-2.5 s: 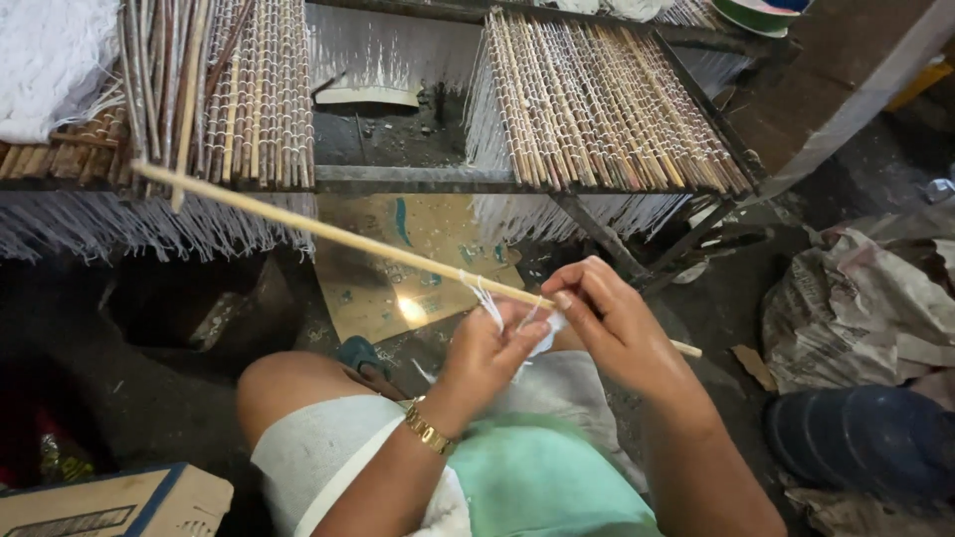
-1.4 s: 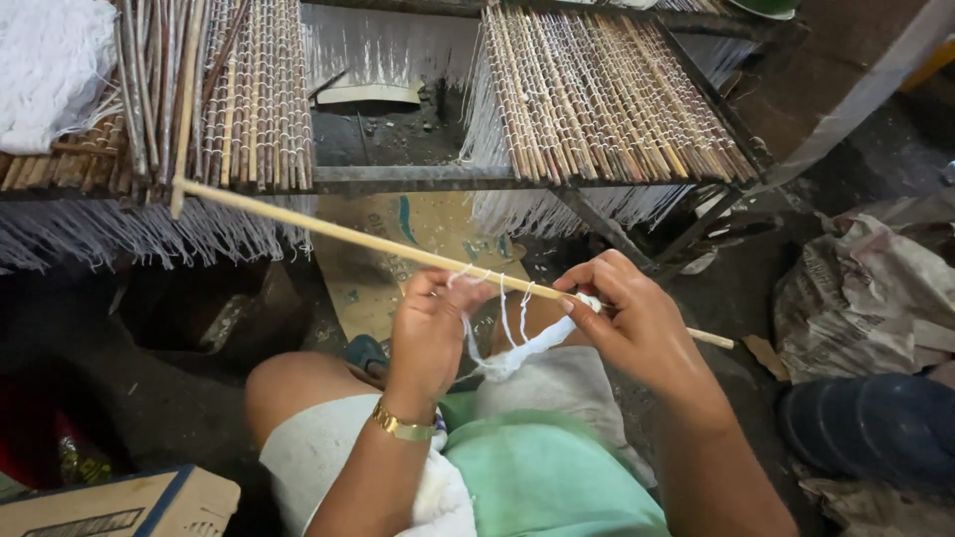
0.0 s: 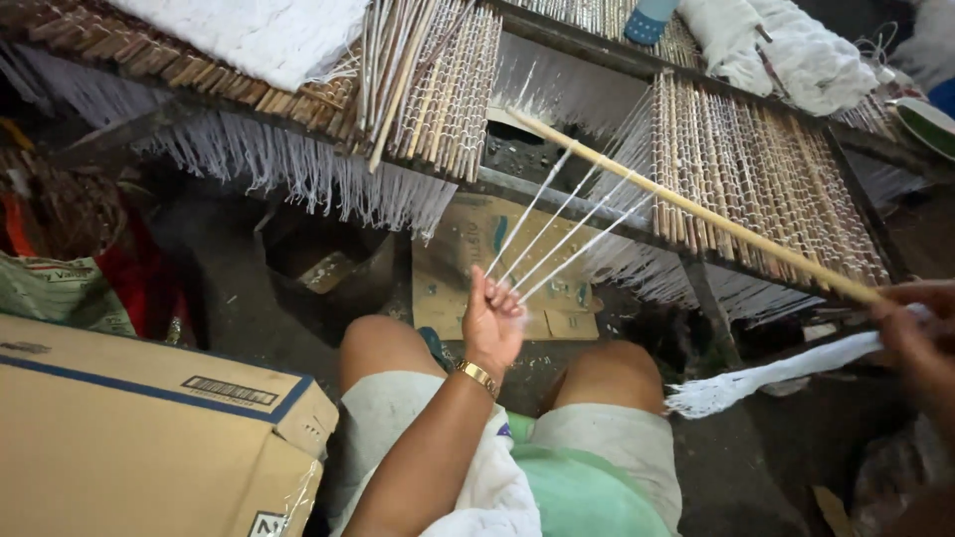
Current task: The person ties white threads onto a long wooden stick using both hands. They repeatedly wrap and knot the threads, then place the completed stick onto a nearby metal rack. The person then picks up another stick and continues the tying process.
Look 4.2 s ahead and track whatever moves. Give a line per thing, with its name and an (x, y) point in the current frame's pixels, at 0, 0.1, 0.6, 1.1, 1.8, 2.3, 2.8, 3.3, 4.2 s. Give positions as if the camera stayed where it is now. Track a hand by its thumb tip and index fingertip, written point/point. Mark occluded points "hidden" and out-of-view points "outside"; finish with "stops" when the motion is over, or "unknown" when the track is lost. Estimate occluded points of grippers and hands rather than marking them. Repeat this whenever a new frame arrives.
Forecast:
long wooden stick: (698, 207) (695, 201) (640, 298) (475, 247) (494, 217) (470, 205) (459, 205) (462, 201) (472, 206)
bundle of white threads: (791, 367) (783, 373) (675, 363) (670, 365) (659, 381) (649, 369) (673, 379) (679, 373) (646, 377)
left hand: (470, 271)/(488, 298) (467, 278)/(483, 294) (649, 322)/(654, 322) (671, 370)/(662, 362) (632, 331)/(650, 328) (624, 315)/(633, 324) (677, 361)/(639, 379) (667, 366)/(667, 361) (563, 289)/(576, 322)
right hand: (879, 302)/(878, 297) (882, 293)/(881, 290) (720, 350)/(705, 327) (714, 347)/(701, 346) (687, 356)/(707, 365) (684, 355)/(702, 365) (714, 335)/(693, 362) (729, 336)/(690, 357) (666, 353)/(669, 340)

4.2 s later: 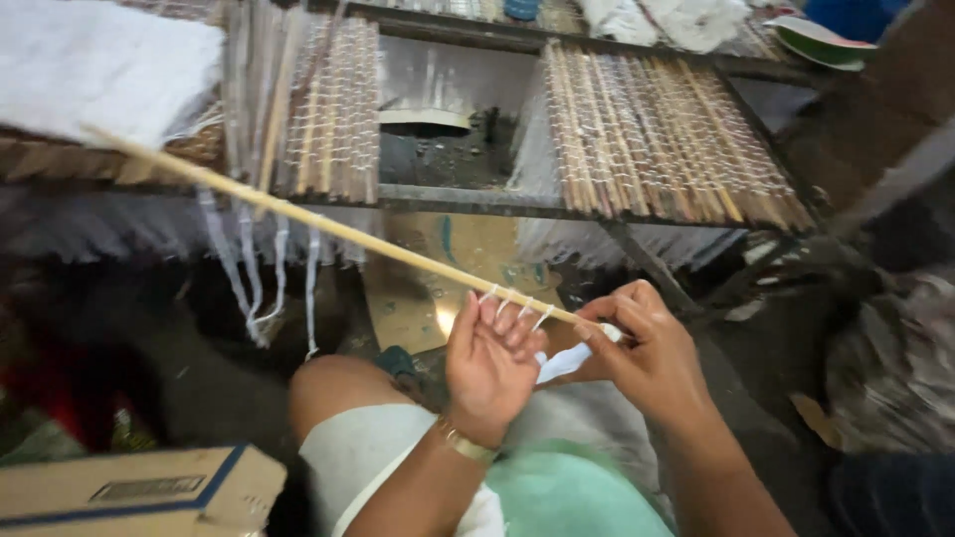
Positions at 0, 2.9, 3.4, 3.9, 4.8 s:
long wooden stick: (355, 236) hidden hidden (353, 216) (265, 232)
bundle of white threads: (567, 359) hidden hidden (547, 325) (528, 345)
left hand: (469, 294)/(487, 325) (502, 290)/(508, 301) (535, 283)/(535, 272) (505, 298)/(514, 298) (515, 323)/(516, 324)

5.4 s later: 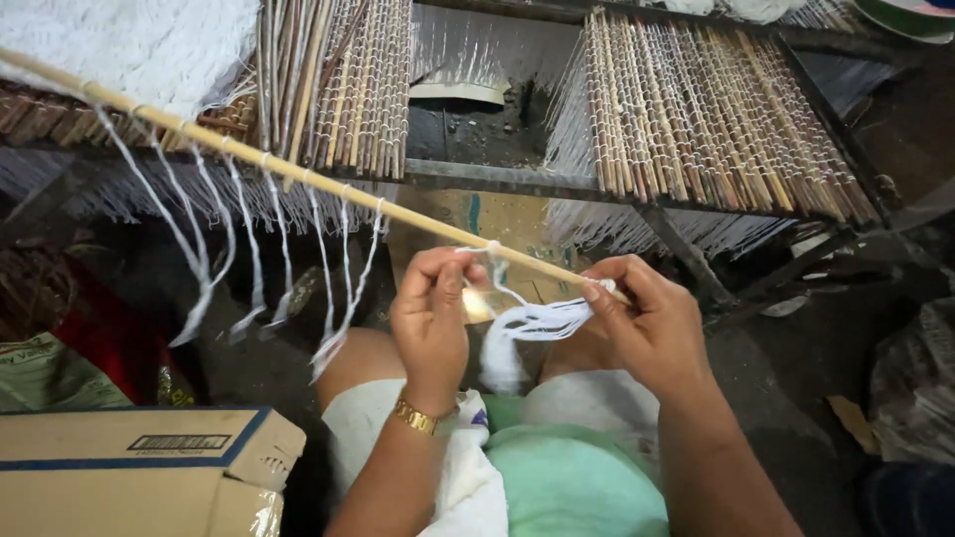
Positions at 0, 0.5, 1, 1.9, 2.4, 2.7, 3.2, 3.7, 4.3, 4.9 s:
long wooden stick: (310, 179) (341, 191) (408, 147) (332, 191) (315, 198) (411, 198) (418, 199) (416, 199) (459, 181) (443, 190)
bundle of white threads: (537, 321) (580, 335) (583, 286) (574, 308) (565, 331) (570, 317) (569, 331) (575, 318) (601, 298) (589, 309)
left hand: (465, 271)/(466, 259) (574, 310)/(582, 297) (518, 294)/(529, 283) (568, 313)/(554, 290) (562, 312)/(568, 303) (529, 279)/(537, 276) (540, 291)/(549, 279) (526, 288)/(551, 293) (536, 287)/(558, 283) (536, 294)/(556, 287)
right hand: (590, 289)/(587, 285) (597, 297)/(589, 272) (607, 253)/(601, 245) (600, 291)/(585, 272) (571, 316)/(579, 277) (610, 285)/(615, 255) (620, 279)/(609, 270) (610, 271)/(606, 264) (631, 268)/(634, 268) (616, 294)/(632, 284)

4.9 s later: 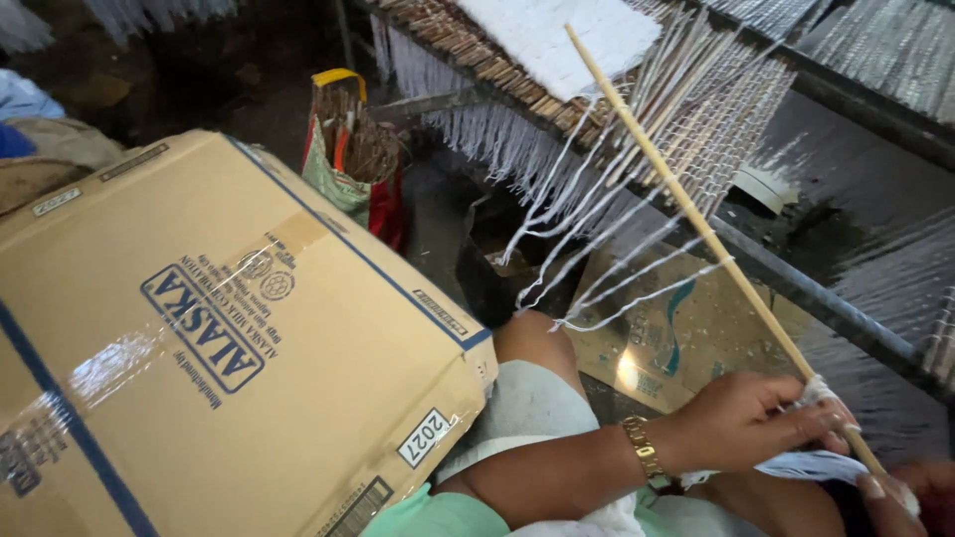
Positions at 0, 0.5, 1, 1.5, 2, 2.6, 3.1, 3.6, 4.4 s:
long wooden stick: (727, 261) (672, 214) (656, 230) (642, 218) (647, 211) (727, 218) (760, 237) (753, 255) (648, 215)
bundle of white threads: (813, 467) (830, 449) (881, 460) (894, 462) (869, 446) (891, 439) (898, 484) (819, 463) (912, 450)
left hand: (824, 413)/(838, 422) (828, 414)/(843, 417) (772, 359)/(771, 374) (787, 401)/(761, 379) (700, 310)/(717, 327) (659, 308)/(663, 349) (812, 475)/(818, 489) (880, 499)/(857, 466) (838, 474)/(828, 442)
right hand: (864, 477)/(895, 482) (852, 452)/(854, 437) (886, 464)/(884, 460) (876, 463)/(881, 453) (870, 446)/(869, 443) outside outside (941, 449)/(932, 443) (901, 455)/(869, 425)

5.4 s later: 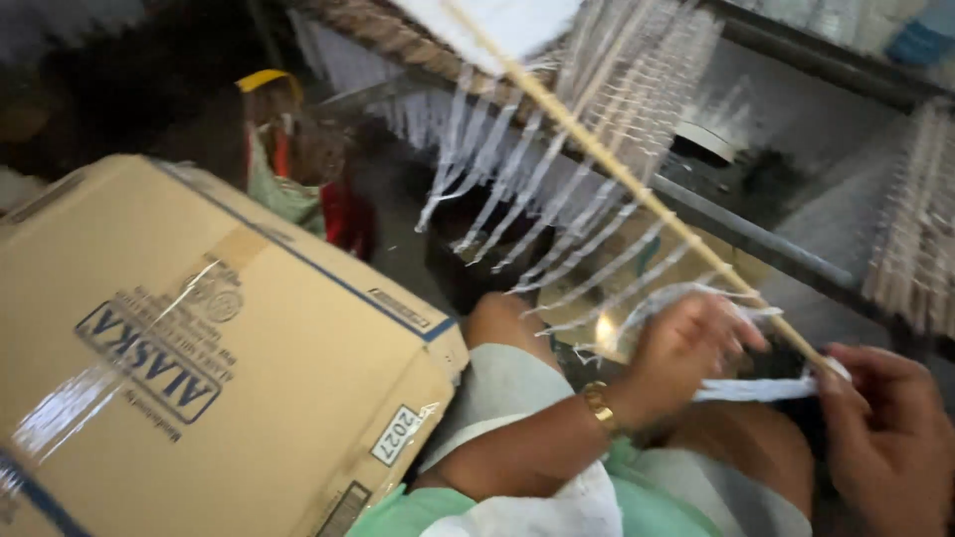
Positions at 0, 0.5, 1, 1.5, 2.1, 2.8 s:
long wooden stick: (634, 186) (631, 184) (601, 181) (600, 230) (598, 222) (623, 193)
bundle of white threads: (754, 389) (767, 389) (765, 377) (820, 400) (866, 495) (866, 495)
left hand: (737, 322)/(740, 333) (773, 375)/(788, 364) (721, 332)/(731, 329) (695, 314)/(705, 315) (733, 330)/(745, 332) (782, 392)/(786, 391)
right hand: (829, 375)/(839, 353) (807, 371)/(822, 347) (813, 373)/(795, 351) (823, 435)/(826, 428) outside (830, 399)/(821, 370)

